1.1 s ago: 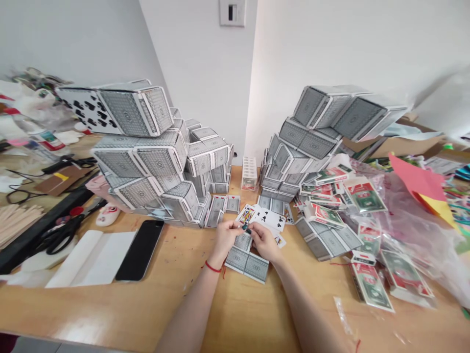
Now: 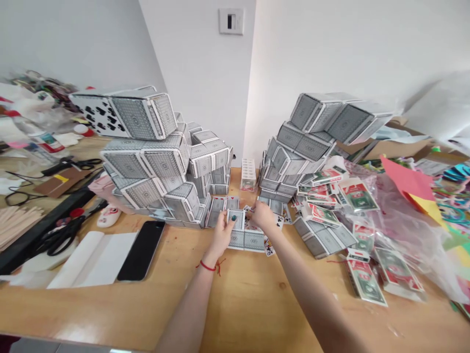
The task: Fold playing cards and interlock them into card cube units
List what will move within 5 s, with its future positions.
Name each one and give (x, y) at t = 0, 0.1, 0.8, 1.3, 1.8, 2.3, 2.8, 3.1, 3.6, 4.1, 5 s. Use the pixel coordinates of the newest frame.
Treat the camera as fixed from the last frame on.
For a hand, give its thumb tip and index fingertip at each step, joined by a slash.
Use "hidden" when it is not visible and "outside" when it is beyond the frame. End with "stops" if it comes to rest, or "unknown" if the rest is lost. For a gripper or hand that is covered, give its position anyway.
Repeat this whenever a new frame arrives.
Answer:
interlocked folded gray-backed cards: (242, 232) (242, 231) (235, 223) (233, 221) (234, 219) (238, 225) stops
king playing card: (248, 215) (248, 214) (251, 214) (269, 216) (266, 220) (265, 231) stops
left hand: (235, 221)/(233, 214) (239, 224)/(234, 213) (232, 218)/(227, 209) (228, 216)/(222, 206) (233, 221)/(221, 205) (239, 229)/(224, 206) (238, 230)/(228, 209) (239, 230)/(227, 210) (240, 230)/(228, 210) (242, 231)/(231, 211) (244, 232)/(232, 213)
right hand: (248, 216)/(253, 208) (248, 216)/(254, 207) (259, 211)/(260, 216) (282, 215)/(278, 218) (273, 221)/(272, 220) (273, 227)/(267, 226) (271, 227)/(266, 228) (268, 228)/(264, 230) (266, 229)/(264, 236) (263, 229)/(267, 239) (262, 230)/(266, 240)

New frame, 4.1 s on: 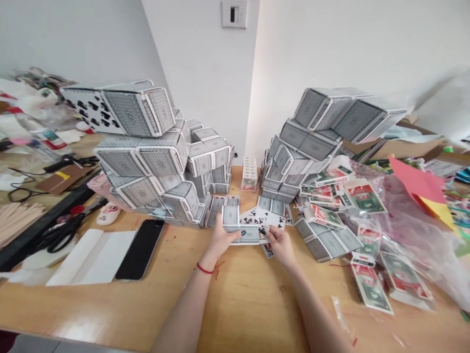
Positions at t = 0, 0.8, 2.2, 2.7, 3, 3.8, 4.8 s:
interlocked folded gray-backed cards: (239, 227) (240, 227) (241, 228) (242, 223) (234, 228) (234, 227) (223, 219)
king playing card: (263, 232) (263, 234) hidden (261, 232) (242, 251) (238, 253) (233, 254)
left hand: (243, 232)/(231, 211) (244, 233)/(233, 213) (243, 231)/(231, 210) (236, 225)/(234, 210) (223, 217)/(226, 206) (219, 212)/(235, 207) (206, 208)/(221, 205)

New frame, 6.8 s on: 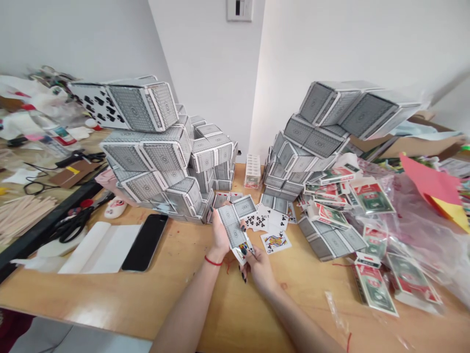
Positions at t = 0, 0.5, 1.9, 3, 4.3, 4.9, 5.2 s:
interlocked folded gray-backed cards: (235, 220) (240, 224) (227, 215) (237, 217) (230, 221) (234, 209) (234, 208)
king playing card: (244, 251) (246, 252) (243, 251) (256, 241) (270, 230) (256, 239) (253, 243)
left hand: (216, 208)/(232, 206) (222, 211)/(237, 210) (209, 207)/(224, 202) (224, 209)/(233, 202) (232, 210)/(234, 200) (234, 193)/(238, 192) (233, 192)/(239, 193)
right hand: (243, 249)/(242, 257) (244, 247)/(244, 256) (248, 253)/(248, 263) (258, 245)/(260, 256) (266, 238)/(264, 231) (260, 238)/(258, 236) (258, 239)/(254, 240)

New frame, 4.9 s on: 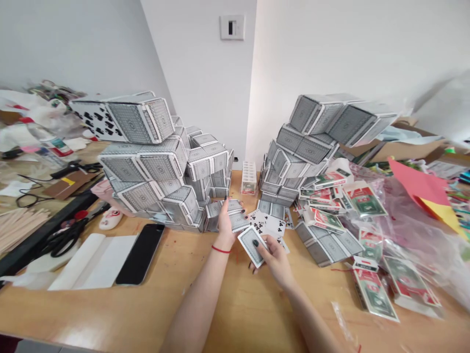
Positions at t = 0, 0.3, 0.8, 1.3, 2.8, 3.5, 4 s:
interlocked folded gray-backed cards: (231, 216) (231, 215) (233, 213) (237, 214) (237, 216) (240, 221) (241, 221)
left hand: (230, 199)/(235, 199) (230, 199)/(236, 200) (232, 199)/(240, 199) (236, 201)/(244, 199) (234, 204)/(243, 202) (234, 208)/(246, 205) (236, 209)/(250, 209)
right hand: (257, 244)/(256, 243) (256, 245)/(252, 246) (259, 241)/(256, 243) (260, 240)/(257, 243) (256, 240)/(254, 244) (254, 242)/(250, 252) (253, 240)/(251, 245)

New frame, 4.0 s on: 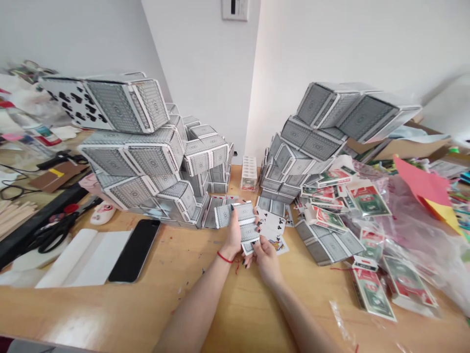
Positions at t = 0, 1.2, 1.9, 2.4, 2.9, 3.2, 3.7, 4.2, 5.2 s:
interlocked folded gray-backed cards: (241, 220) hidden (232, 241) (224, 235) (226, 237) (223, 237) (224, 238) (231, 234) (242, 229)
king playing card: (251, 245) (252, 257) (255, 257) (251, 249) (251, 249) (249, 250) (250, 249) (256, 242) (263, 232)
right hand: (253, 240)/(250, 244) (251, 246)/(246, 247) (250, 243)/(250, 243) (251, 246)/(251, 256) (251, 246)/(249, 256) (252, 250)/(247, 258) (250, 249)/(247, 261) (258, 240)/(258, 254) (270, 233)/(268, 221)

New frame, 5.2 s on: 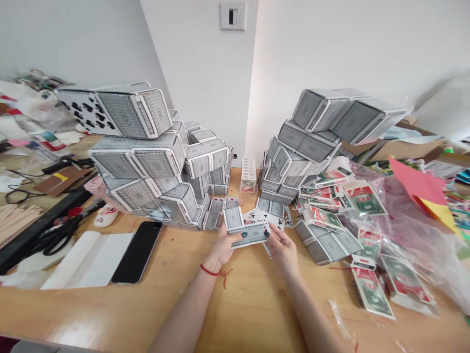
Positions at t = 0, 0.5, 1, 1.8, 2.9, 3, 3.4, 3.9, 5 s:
interlocked folded gray-backed cards: (242, 229) (244, 232) (245, 234) (245, 235) (246, 239) (247, 237) (252, 239) (242, 222) (234, 214)
ten of clubs playing card: (253, 217) (253, 217) (253, 217) (253, 217) (253, 217) (253, 217) (253, 217) (261, 228) (260, 226)
left hand: (246, 235)/(241, 214) (252, 236)/(247, 225) (251, 235)/(246, 222) (253, 238)/(249, 226) (254, 237)/(251, 226) (255, 237)/(252, 225) (255, 239)/(257, 229) (241, 231)/(240, 217) (235, 223)/(234, 215)
right hand: (269, 233)/(267, 222) (267, 240)/(265, 232) (268, 230)/(257, 224) (266, 235)/(255, 235) (267, 235)/(261, 241) (267, 233)/(259, 237) (273, 232)/(265, 232) (260, 231)/(260, 219) (269, 231)/(269, 239)

